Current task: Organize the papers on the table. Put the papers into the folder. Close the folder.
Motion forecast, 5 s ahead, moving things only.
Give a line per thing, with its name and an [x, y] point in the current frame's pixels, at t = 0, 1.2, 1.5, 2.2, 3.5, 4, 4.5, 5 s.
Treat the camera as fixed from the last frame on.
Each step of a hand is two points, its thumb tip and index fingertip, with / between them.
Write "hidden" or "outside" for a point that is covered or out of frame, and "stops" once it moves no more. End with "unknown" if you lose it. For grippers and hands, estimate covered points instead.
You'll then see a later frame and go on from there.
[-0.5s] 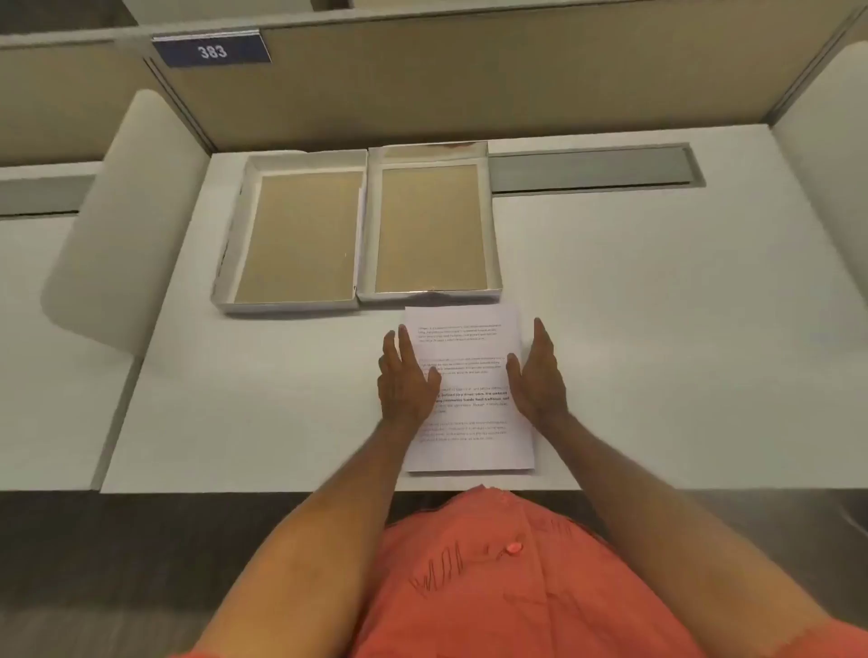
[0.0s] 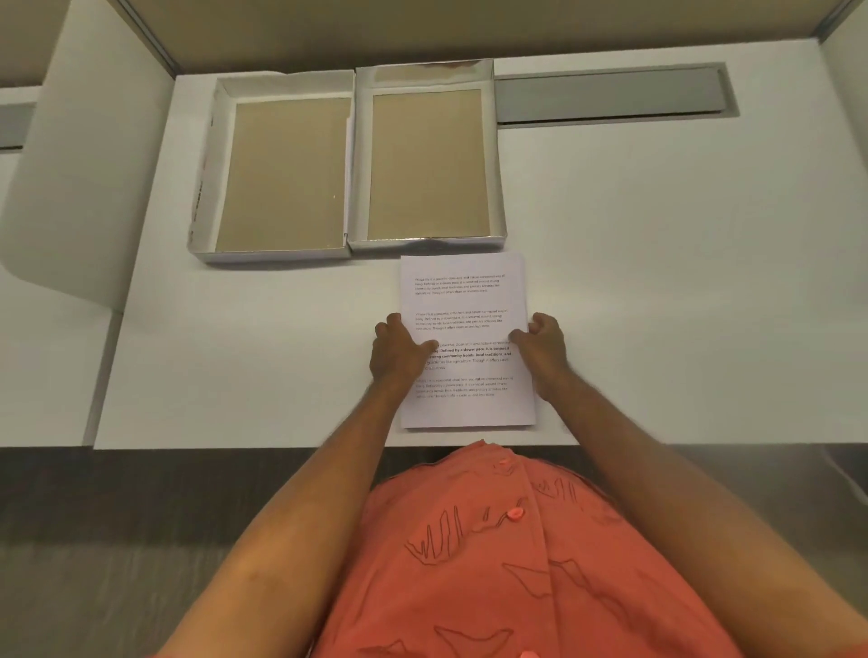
stack of printed white papers: [465, 339] [465, 337] [459, 335] [489, 309] [423, 118] [420, 155] [420, 149] [411, 144]
left hand: [436, 343]/[399, 324] [437, 345]/[400, 322] [432, 338]/[393, 318] [431, 323]/[427, 292] [387, 188]/[383, 169] [389, 197]/[380, 197] [387, 198]/[381, 177] [315, 233]/[277, 234]
right hand: [512, 336]/[536, 318] [503, 323]/[501, 313] [498, 313]/[496, 301] [541, 330]/[540, 292] [485, 188]/[489, 169] [469, 207]/[477, 196] [468, 202]/[469, 184] [370, 211]/[367, 188]

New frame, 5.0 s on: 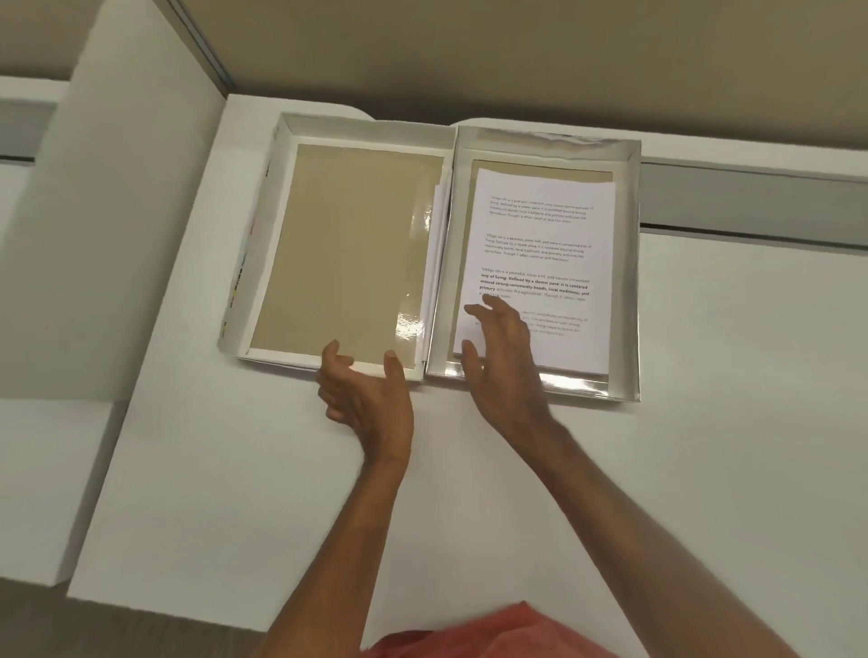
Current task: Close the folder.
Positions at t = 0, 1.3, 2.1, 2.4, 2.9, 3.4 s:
white box folder with floral lid: [438, 258] [520, 222] [537, 256] stops
left hand: [386, 358]/[336, 352] [452, 373]/[445, 315] [471, 381]/[437, 321] [458, 387]/[442, 335] [451, 391]/[444, 345] [450, 389]/[444, 341]
right hand: [466, 347]/[464, 311] [580, 333]/[569, 309] [652, 356]/[642, 332] [658, 371]/[644, 369] [642, 387]/[642, 406] [640, 385]/[639, 399]

